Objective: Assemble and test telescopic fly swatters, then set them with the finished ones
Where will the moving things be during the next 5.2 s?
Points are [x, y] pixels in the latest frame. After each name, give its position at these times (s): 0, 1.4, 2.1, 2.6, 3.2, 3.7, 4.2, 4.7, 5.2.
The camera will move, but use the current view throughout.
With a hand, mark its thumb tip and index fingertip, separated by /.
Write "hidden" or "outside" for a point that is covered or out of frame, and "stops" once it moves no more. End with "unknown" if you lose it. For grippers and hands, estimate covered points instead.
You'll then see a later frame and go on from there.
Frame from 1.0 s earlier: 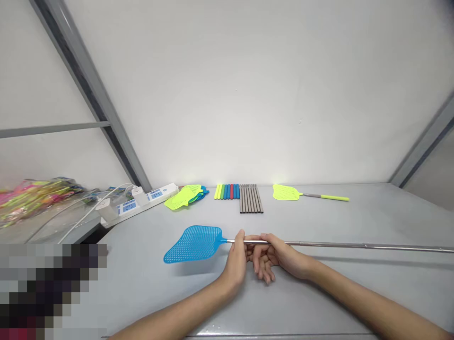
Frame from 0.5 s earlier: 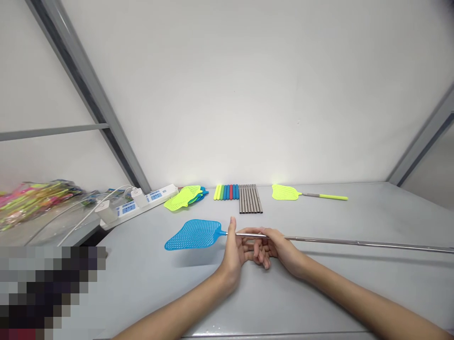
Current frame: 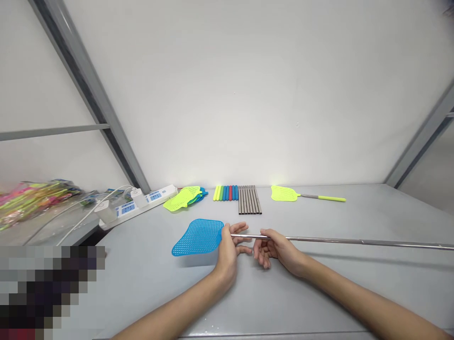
blue telescopic fly swatter: [316, 240] [309, 246] [318, 252] [320, 249] [316, 255] [317, 248] [316, 248] [314, 245] [306, 236]
left hand: [230, 224]/[245, 224] [223, 221]/[242, 226] [235, 235]/[256, 242] [240, 239]/[260, 245] [244, 235]/[267, 243] [242, 239]/[256, 236] [245, 240]/[260, 240] [241, 230]/[262, 238] [231, 222]/[245, 219]
right hand: [260, 230]/[256, 258] [256, 231]/[252, 258] [255, 239]/[240, 261] [255, 240]/[244, 263] [253, 237]/[243, 266] [254, 238]/[251, 274] [255, 239]/[253, 279] [255, 235]/[243, 241] [264, 227]/[263, 248]

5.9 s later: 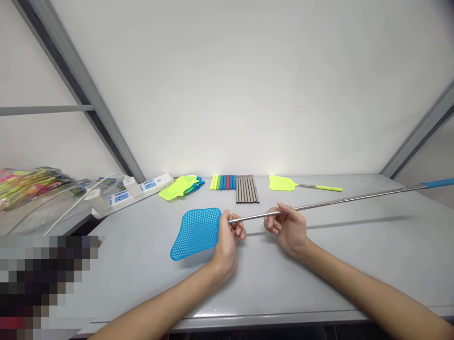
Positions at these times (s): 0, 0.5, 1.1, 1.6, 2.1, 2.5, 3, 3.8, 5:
blue telescopic fly swatter: [311, 206] [292, 210] [272, 217] [291, 217] [289, 221] [288, 223] [294, 220] [294, 202] [277, 198]
left hand: [228, 209]/[237, 224] [224, 210]/[231, 223] [216, 208]/[222, 207] [214, 207]/[219, 206] [221, 222]/[228, 223] [229, 220]/[234, 228] [236, 214]/[243, 223] [244, 203]/[248, 210] [234, 196]/[247, 199]
right hand: [278, 203]/[276, 224] [289, 196]/[289, 206] [274, 206]/[268, 206] [272, 217]/[265, 213] [268, 223]/[260, 218] [269, 223]/[264, 219] [267, 219]/[265, 220] [269, 204]/[264, 210] [262, 198]/[258, 207]

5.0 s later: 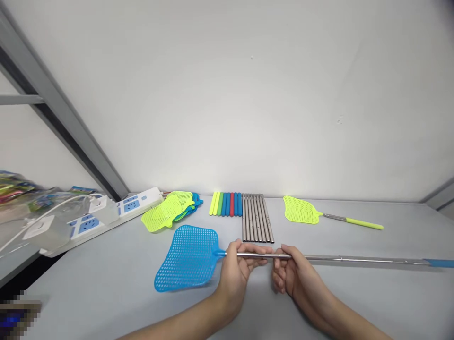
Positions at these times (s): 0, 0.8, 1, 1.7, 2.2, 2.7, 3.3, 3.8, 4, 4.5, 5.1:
blue telescopic fly swatter: [314, 258] [311, 254] [320, 262] [314, 257] [311, 259] [317, 258] [321, 255] [324, 258] [323, 256] [325, 256] [318, 256]
left hand: [244, 241]/[265, 254] [251, 243]/[275, 246] [258, 244]/[282, 246] [264, 246]/[284, 249] [265, 247]/[285, 251] [241, 235]/[269, 242] [238, 232]/[251, 235] [243, 231]/[249, 250] [246, 231]/[251, 250] [243, 231]/[255, 251] [245, 234]/[257, 251]
right hand: [284, 246]/[281, 266] [276, 244]/[278, 287] [273, 244]/[271, 297] [267, 247]/[269, 301] [269, 247]/[269, 292] [274, 240]/[270, 270] [279, 239]/[275, 263] [280, 241]/[275, 266] [281, 241]/[277, 265] [281, 241]/[279, 263] [283, 242]/[281, 263]

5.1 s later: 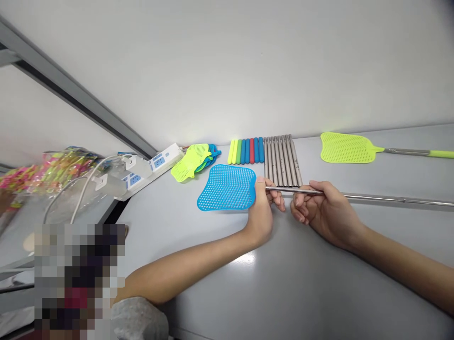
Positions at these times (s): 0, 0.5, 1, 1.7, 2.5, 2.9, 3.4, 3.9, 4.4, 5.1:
blue telescopic fly swatter: [360, 197] [360, 197] [359, 205] [365, 207] [370, 210] [371, 214] [366, 185] [361, 167] [366, 157] [374, 141]
left hand: [260, 177]/[275, 193] [261, 186]/[282, 210] [254, 180]/[273, 199] [244, 180]/[275, 199] [245, 190]/[282, 203] [246, 181]/[281, 196] [250, 168]/[269, 180] [288, 185]/[309, 216] [275, 183]/[269, 180] [277, 179]/[266, 198]
right hand: [308, 184]/[304, 205] [307, 186]/[303, 211] [300, 189]/[296, 215] [303, 190]/[289, 227] [305, 194]/[293, 238] [304, 190]/[287, 234] [306, 172]/[318, 199] [333, 151]/[339, 180] [345, 147]/[344, 173] [422, 109]/[451, 120]

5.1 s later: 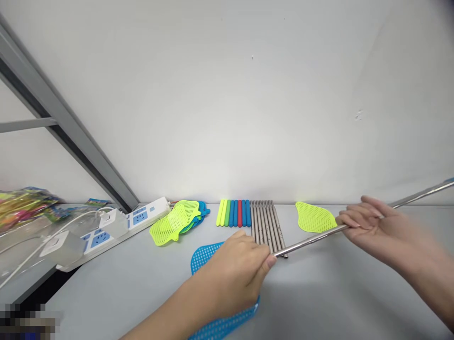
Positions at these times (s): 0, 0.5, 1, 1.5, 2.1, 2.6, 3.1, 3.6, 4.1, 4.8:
blue telescopic fly swatter: [338, 230] [345, 227] [337, 229] [338, 230] [352, 239] [365, 248] [356, 243] [343, 234] [350, 232] [344, 241]
left hand: [272, 259]/[263, 280] [280, 257]/[264, 284] [281, 256]/[264, 280] [279, 257]/[263, 276] [274, 257]/[263, 271] [284, 267]/[268, 285] [278, 264]/[262, 276] [264, 251]/[254, 262] [266, 257]/[258, 272] [266, 256]/[255, 274]
right hand: [360, 205]/[378, 217] [388, 186]/[399, 216] [362, 194]/[372, 224] [341, 206]/[353, 234] [324, 226]/[340, 246] [330, 231]/[347, 264] [318, 228]/[331, 245] [328, 219]/[344, 224] [335, 213]/[356, 231] [338, 217]/[355, 242]

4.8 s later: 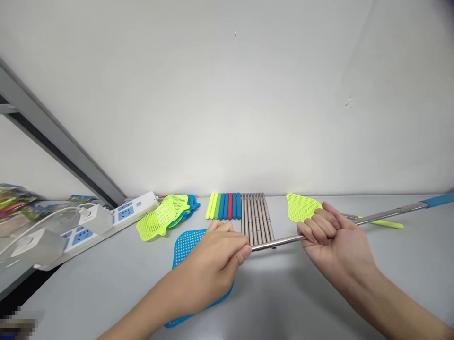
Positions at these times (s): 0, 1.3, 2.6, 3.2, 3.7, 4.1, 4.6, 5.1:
blue telescopic fly swatter: [326, 230] [290, 224] [285, 230] [294, 230] [298, 232] [299, 234] [298, 238] [297, 240]
left hand: [249, 249]/[237, 267] [240, 239]/[232, 255] [230, 234]/[219, 248] [233, 238]/[226, 254] [235, 240]/[227, 257] [238, 241]/[227, 260] [239, 245]/[233, 263] [237, 256]/[241, 270]
right hand: [323, 208]/[338, 231] [316, 206]/[326, 208] [317, 216]/[332, 228] [326, 211]/[341, 228] [328, 211]/[343, 230] [328, 214]/[343, 234] [322, 216]/[338, 236] [319, 218]/[335, 237]

